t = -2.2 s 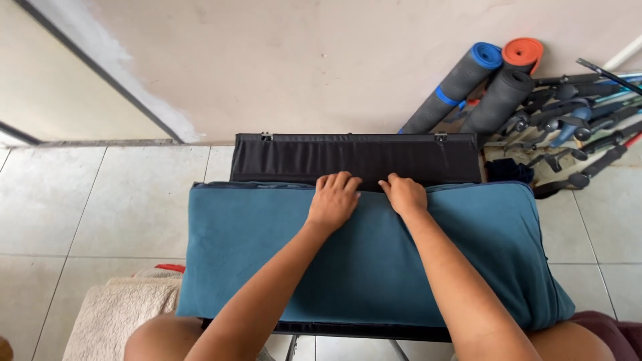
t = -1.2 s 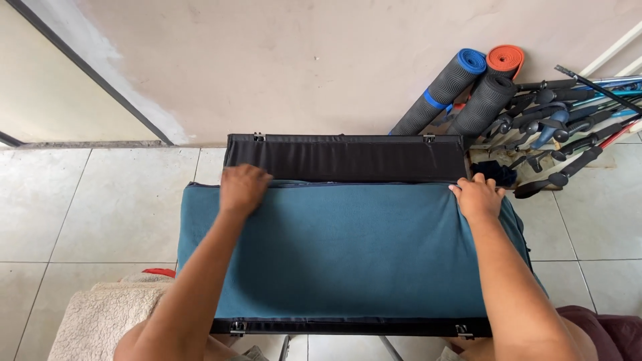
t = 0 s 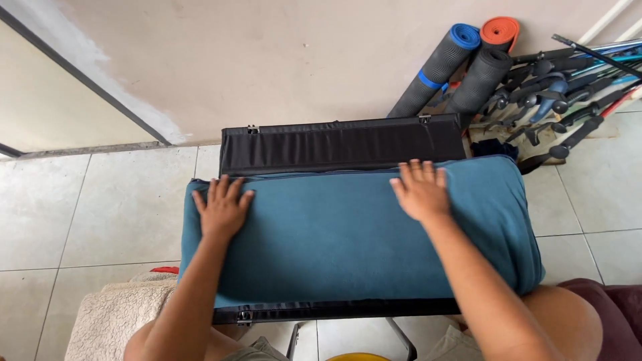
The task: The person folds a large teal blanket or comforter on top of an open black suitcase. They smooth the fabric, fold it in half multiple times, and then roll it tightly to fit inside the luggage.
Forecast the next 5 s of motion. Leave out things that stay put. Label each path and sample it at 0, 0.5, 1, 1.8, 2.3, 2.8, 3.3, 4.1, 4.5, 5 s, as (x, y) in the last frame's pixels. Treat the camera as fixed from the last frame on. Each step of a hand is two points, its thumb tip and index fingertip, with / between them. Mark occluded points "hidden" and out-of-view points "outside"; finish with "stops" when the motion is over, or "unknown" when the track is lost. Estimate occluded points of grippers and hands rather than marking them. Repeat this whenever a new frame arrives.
teal fleece blanket: (356, 237) (339, 241) (341, 245) (338, 231) (358, 240) (365, 230) (357, 224) (361, 221) (367, 227) (355, 223)
left hand: (252, 193)/(243, 179) (200, 241)/(185, 253) (182, 244)/(173, 271) (315, 265)/(314, 244) (471, 306)/(490, 266) (525, 288)/(567, 259) (511, 260)/(519, 236) (537, 240)/(538, 228) (538, 247)/(537, 213) (506, 276)/(519, 255)
right hand: (395, 182)/(404, 166) (523, 230)/(527, 240) (539, 237)/(541, 265) (564, 257)/(575, 251) outside (586, 261)/(608, 257) outside (569, 282)/(588, 299) (561, 266)/(545, 285) (523, 235)/(519, 238)

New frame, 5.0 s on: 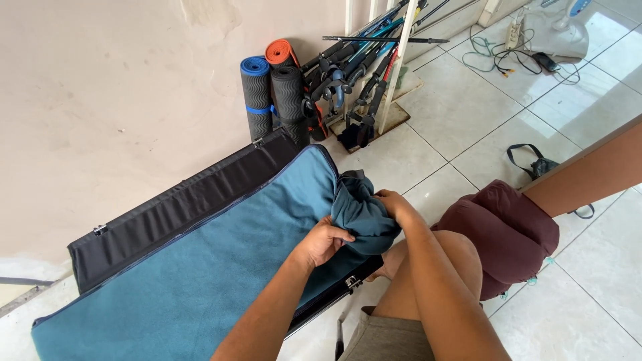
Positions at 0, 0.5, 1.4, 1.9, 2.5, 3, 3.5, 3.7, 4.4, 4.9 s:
teal fleece blanket: (221, 267) (217, 272) (221, 269) (221, 274) (242, 271) (240, 275) (249, 274) (260, 266) (172, 311) (144, 336)
left hand: (354, 241)/(358, 218) (327, 196)/(337, 193) (355, 236)/(349, 209) (339, 240)/(352, 214) (146, 335)/(124, 320) outside outside (167, 328)/(141, 306) (114, 302)/(148, 276) outside
right hand: (366, 197)/(372, 199) (392, 186)/(395, 177) (368, 247)/(373, 245) (367, 194)/(385, 184) (318, 213)/(336, 212) (345, 212)/(356, 211) (379, 193)/(384, 189) (364, 193)/(370, 182) (172, 268)/(187, 222) outside/(93, 358)

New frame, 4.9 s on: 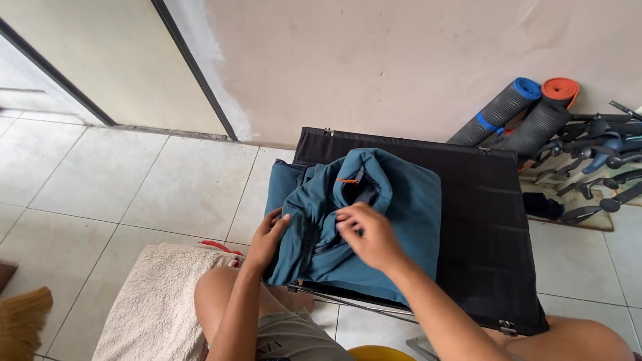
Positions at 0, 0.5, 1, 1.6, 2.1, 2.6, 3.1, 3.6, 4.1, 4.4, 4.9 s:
teal fleece blanket: (356, 226) (350, 229) (351, 221) (349, 224) (345, 231) (354, 232) (352, 232) (348, 231) (353, 229) (355, 222) (330, 227)
left hand: (291, 212)/(283, 207) (330, 216)/(317, 199) (304, 209)/(295, 197) (261, 222)/(269, 222) (313, 249)/(310, 226) (296, 230)/(278, 226) (276, 233)/(282, 234) (302, 252)/(306, 247) (327, 207)/(296, 208) (334, 196)/(322, 188) (267, 221)/(263, 217)
right hand: (341, 225)/(335, 213) (363, 207)/(385, 185) (318, 181)/(324, 162) (326, 176)/(331, 151) (306, 190)/(299, 173) (300, 181)/(309, 162) (300, 175)/(323, 171) (304, 170)/(316, 165) (409, 187)/(431, 176) (426, 211)/(443, 205) (371, 219)/(387, 194)

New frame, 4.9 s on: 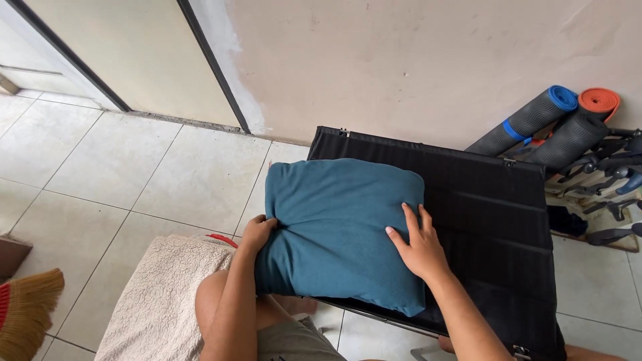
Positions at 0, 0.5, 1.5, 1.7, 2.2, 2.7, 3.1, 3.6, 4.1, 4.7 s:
teal fleece blanket: (343, 233) (350, 234) (414, 253) (402, 252) (408, 248) (400, 251) (402, 253) (413, 252) (408, 252) (415, 254)
left hand: (278, 221)/(274, 216) (300, 212)/(281, 222) (420, 212)/(425, 193) (398, 203)/(382, 188) (391, 205)/(371, 184) (381, 205)/(366, 187) (382, 205)/(368, 187) (400, 283)/(405, 253) (384, 279)/(383, 244) (337, 309)/(308, 288)
right hand: (388, 230)/(406, 203) (416, 241)/(425, 232) (433, 218)/(435, 196) (428, 213)/(435, 196) (466, 222)/(479, 202) (416, 215)/(425, 195) (471, 239)/(489, 226) (404, 293)/(410, 263) (460, 321)/(463, 282) (465, 322)/(482, 288)

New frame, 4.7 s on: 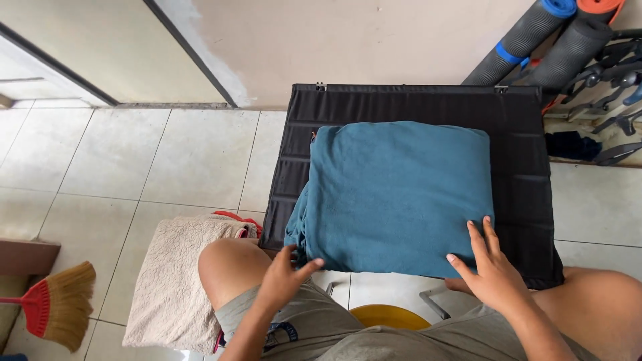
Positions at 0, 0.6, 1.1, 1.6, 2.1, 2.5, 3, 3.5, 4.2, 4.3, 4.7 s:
left hand: (322, 261)/(296, 246) (327, 243)/(318, 242) (331, 213)/(322, 210) (333, 210)/(330, 210) (334, 183)/(326, 179) (341, 159)/(323, 166) (330, 154)/(327, 166) (316, 149)/(310, 133) (353, 147)/(353, 133) (355, 147)/(353, 134) (414, 200)/(417, 172)
right hand: (451, 258)/(470, 223) (439, 267)/(465, 226) (438, 265)/(465, 224) (353, 270)/(346, 214) (343, 268)/(326, 222) (339, 267)/(322, 219) (334, 258)/(320, 223) (325, 261)/(315, 225) (410, 180)/(416, 155) (426, 177)/(437, 152) (436, 212)/(452, 181)

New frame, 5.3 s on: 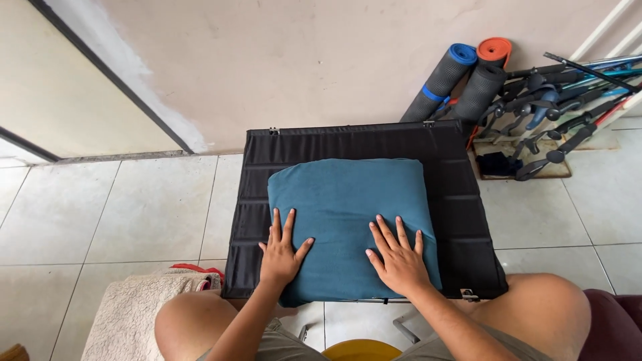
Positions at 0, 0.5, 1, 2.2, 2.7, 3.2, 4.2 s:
left hand: (312, 240)/(292, 210) (268, 277)/(293, 252) (282, 260)/(303, 249) (333, 190)/(331, 172) (285, 214)/(265, 206) (293, 256)/(281, 269) (271, 242)/(269, 241)
right hand: (368, 254)/(371, 224) (447, 266)/(420, 243) (441, 281)/(417, 241) (340, 196)/(340, 179) (372, 183)/(382, 169) (278, 177)/(292, 169) (273, 171)/(276, 166)

